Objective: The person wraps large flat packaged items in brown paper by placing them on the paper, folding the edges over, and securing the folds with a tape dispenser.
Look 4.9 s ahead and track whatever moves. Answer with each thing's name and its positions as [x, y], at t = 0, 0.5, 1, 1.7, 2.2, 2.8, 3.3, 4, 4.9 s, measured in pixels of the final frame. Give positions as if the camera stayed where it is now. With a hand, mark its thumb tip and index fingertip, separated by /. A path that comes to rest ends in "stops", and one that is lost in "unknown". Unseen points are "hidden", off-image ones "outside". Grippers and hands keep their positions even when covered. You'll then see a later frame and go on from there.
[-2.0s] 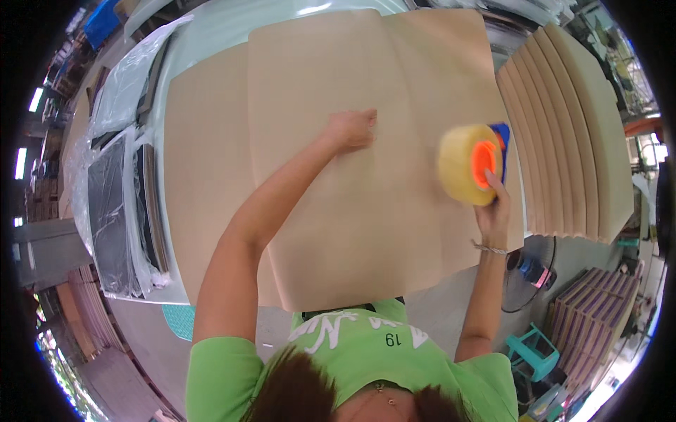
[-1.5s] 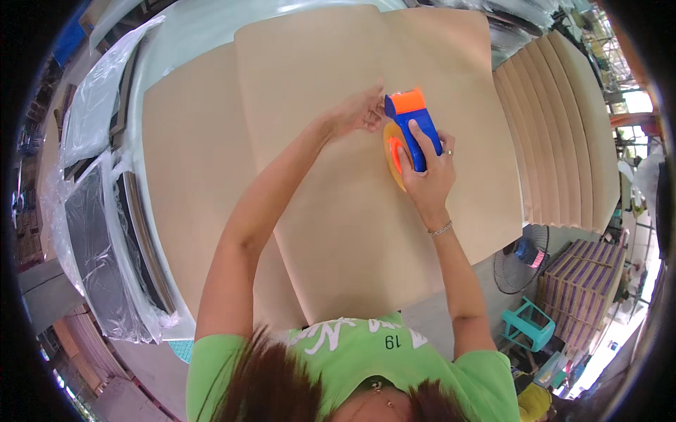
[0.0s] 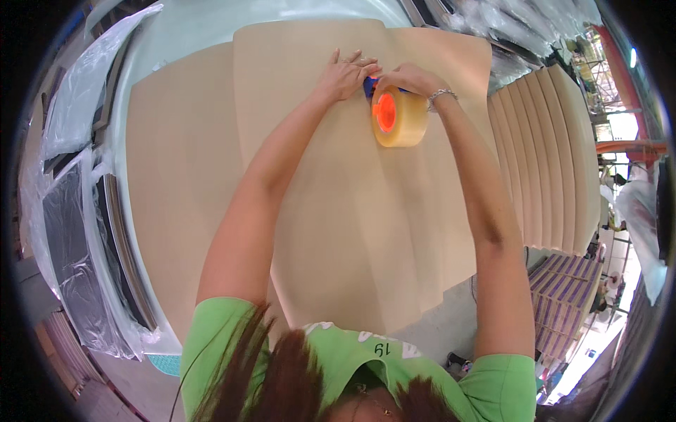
blue and orange tape dispenser: [396, 112] [434, 300] [489, 304] [486, 202] stops
flat package in brown paper: [340, 177] [340, 177] [340, 177] [340, 177] [335, 200] [334, 198] [337, 216] [339, 183] [332, 199]
left hand: [367, 71]/[376, 67] [375, 72]/[378, 61] [397, 174]/[404, 145] [272, 318]/[287, 292] [276, 314]/[302, 289] [303, 299]/[275, 287] [322, 329]/[320, 302] [288, 291]/[288, 290] [353, 246]/[356, 217]
right hand: [379, 92]/[384, 93] [423, 282]/[426, 277] [497, 283]/[488, 281] [448, 238]/[446, 219] [427, 259]/[404, 254] [416, 255]/[432, 236] [415, 288]/[405, 277] [431, 248]/[415, 254] [379, 232]/[374, 198]

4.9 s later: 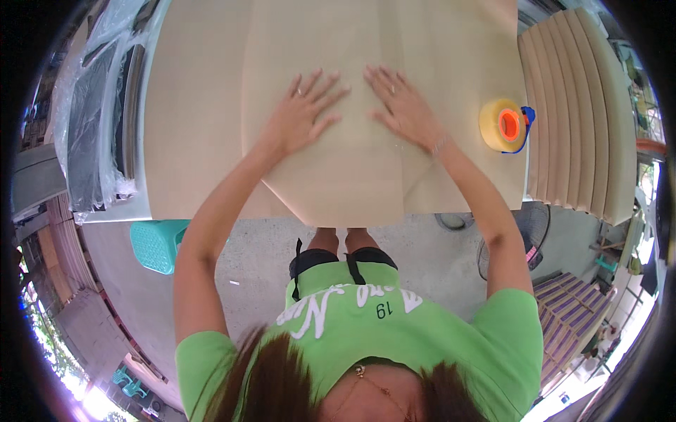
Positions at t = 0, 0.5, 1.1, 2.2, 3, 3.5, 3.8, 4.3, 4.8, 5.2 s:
blue and orange tape dispenser: [506, 126] [506, 126] [506, 126] [506, 126] [506, 126] [506, 126] [506, 126] [506, 126] [506, 124] [465, 69]
flat package in brown paper: [338, 90] [337, 81] [326, 81] [339, 58] [344, 59] [337, 58] [322, 59] [317, 60] [346, 69] [346, 69]
left hand: [337, 116]/[346, 85] [344, 161]/[353, 125] [265, 158]/[258, 129] [279, 158]/[278, 153] [304, 124]/[301, 125] [299, 123]/[300, 116] [264, 162]/[281, 154] [340, 155]/[327, 118] [335, 134]/[306, 109] [318, 117]/[282, 112]
right hand: [371, 111]/[370, 72] [375, 161]/[375, 116] [362, 162]/[354, 110] [429, 163]/[435, 130] [430, 159]/[433, 137] [400, 132]/[410, 126] [396, 128]/[405, 125] [395, 112]/[405, 102] [517, 113]/[522, 111] [463, 65]/[468, 36]

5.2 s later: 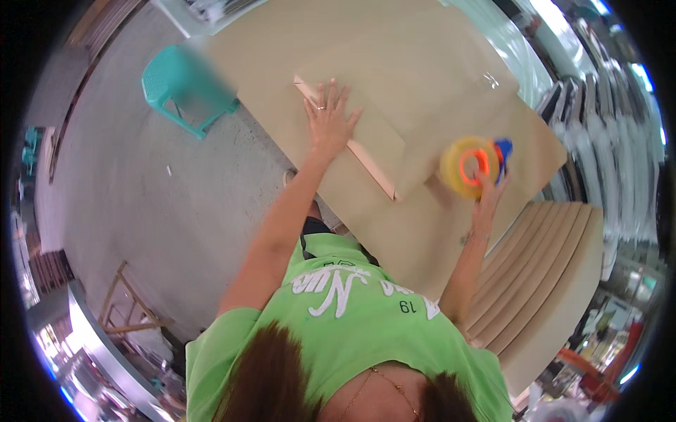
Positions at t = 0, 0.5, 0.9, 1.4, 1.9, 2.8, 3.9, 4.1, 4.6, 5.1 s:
blue and orange tape dispenser: [474, 167] [352, 60] [420, 146] [360, 44] [367, 87] [380, 109] [368, 88] [372, 88] [459, 213] [461, 238]
left hand: [361, 109]/[347, 83] [349, 98]/[329, 80] [342, 100]/[324, 83] [350, 94]/[329, 79] [343, 96]/[324, 82] [368, 75]/[376, 96] [320, 67]/[288, 51] [366, 123]/[335, 111] [364, 129]/[337, 115] [392, 119]/[394, 102]
right hand: [476, 170]/[497, 161] [316, 52]/[324, 47] [398, 128]/[397, 118] [333, 30]/[339, 18] [343, 75]/[352, 71] [390, 126]/[386, 98] [350, 75]/[360, 73] [350, 73]/[360, 68] [449, 205]/[447, 193] [468, 226]/[464, 221]

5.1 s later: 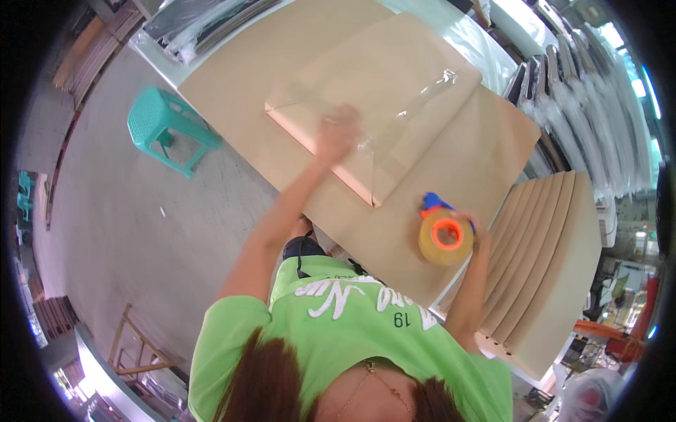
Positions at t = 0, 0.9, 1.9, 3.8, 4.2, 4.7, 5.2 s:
blue and orange tape dispenser: [445, 231] [444, 257] stops
flat package in brown paper: [375, 103] [389, 98] [362, 89] [348, 108] [350, 109] [339, 109] [341, 110]
left hand: [361, 133]/[361, 117] [340, 69]/[341, 65] [261, 97]/[256, 85] [258, 116]/[281, 103] [262, 113]/[284, 95] [243, 143]/[254, 128] [241, 192]/[253, 184]
right hand: [452, 220]/[448, 217] [406, 179]/[425, 179] [450, 162]/[460, 167] [350, 199]/[347, 164] [368, 188]/[370, 160] [337, 215]/[348, 202] [264, 208]/[266, 195]

